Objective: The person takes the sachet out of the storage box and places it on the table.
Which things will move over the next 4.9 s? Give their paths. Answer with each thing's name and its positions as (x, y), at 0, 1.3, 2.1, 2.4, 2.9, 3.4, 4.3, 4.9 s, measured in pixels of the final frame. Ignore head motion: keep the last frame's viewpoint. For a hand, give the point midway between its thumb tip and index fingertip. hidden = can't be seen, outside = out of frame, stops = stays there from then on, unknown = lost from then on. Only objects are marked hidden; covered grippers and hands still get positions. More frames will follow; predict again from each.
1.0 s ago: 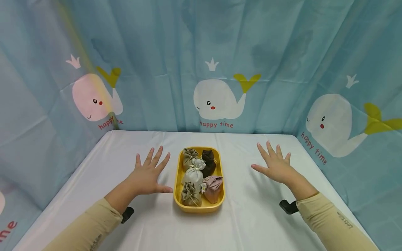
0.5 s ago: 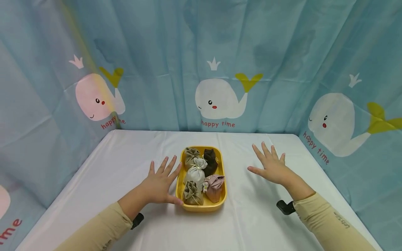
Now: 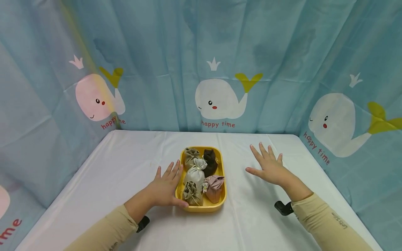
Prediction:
right hand: (245, 158) (222, 166) (212, 183) (211, 182) (210, 180) (210, 181) (209, 182) (210, 175)

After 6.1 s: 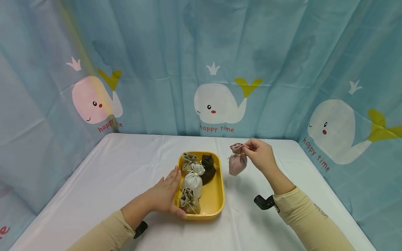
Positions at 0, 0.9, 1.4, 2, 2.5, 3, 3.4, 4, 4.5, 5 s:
pink drawstring sachet: (237, 160) (246, 168) (247, 169) (247, 171) (247, 166) stops
right hand: (240, 149) (252, 161) (250, 160) (249, 160) (247, 156) (231, 154) (210, 164) (190, 184) (184, 194) (184, 196)

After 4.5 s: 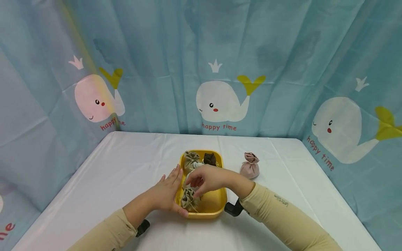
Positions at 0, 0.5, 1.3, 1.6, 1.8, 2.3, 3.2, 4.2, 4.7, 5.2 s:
khaki drawstring sachet: (190, 199) (190, 199) (196, 195) (197, 190) (200, 186) (209, 180) (244, 172) (246, 185) stops
right hand: (186, 193) (186, 195) (192, 187) (196, 181) (199, 177) (208, 169) (247, 160) (249, 174) (250, 171) (249, 170)

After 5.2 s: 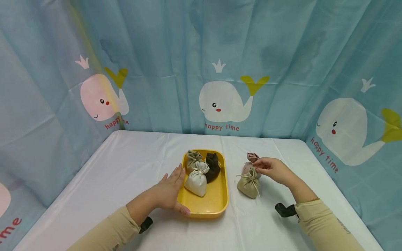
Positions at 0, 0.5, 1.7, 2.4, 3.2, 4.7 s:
right hand: (252, 170) (254, 168) (235, 156) (211, 160) (205, 169) (201, 171)

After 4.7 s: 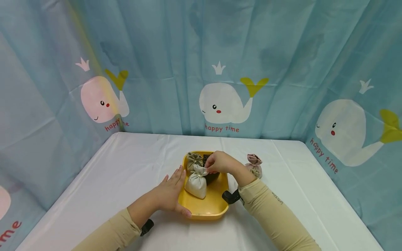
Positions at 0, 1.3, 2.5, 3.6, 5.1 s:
white drawstring sachet: (197, 183) (204, 180) (223, 169) (255, 180) (254, 202)
right hand: (202, 173) (206, 169) (227, 156) (262, 168) (261, 191)

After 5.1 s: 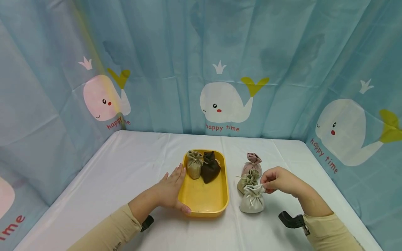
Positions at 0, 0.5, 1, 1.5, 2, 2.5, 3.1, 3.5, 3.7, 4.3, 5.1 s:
right hand: (260, 189) (258, 187) (256, 186) (257, 173) (242, 159) (226, 149) (216, 146) (214, 148) (212, 150) (211, 154) (209, 156)

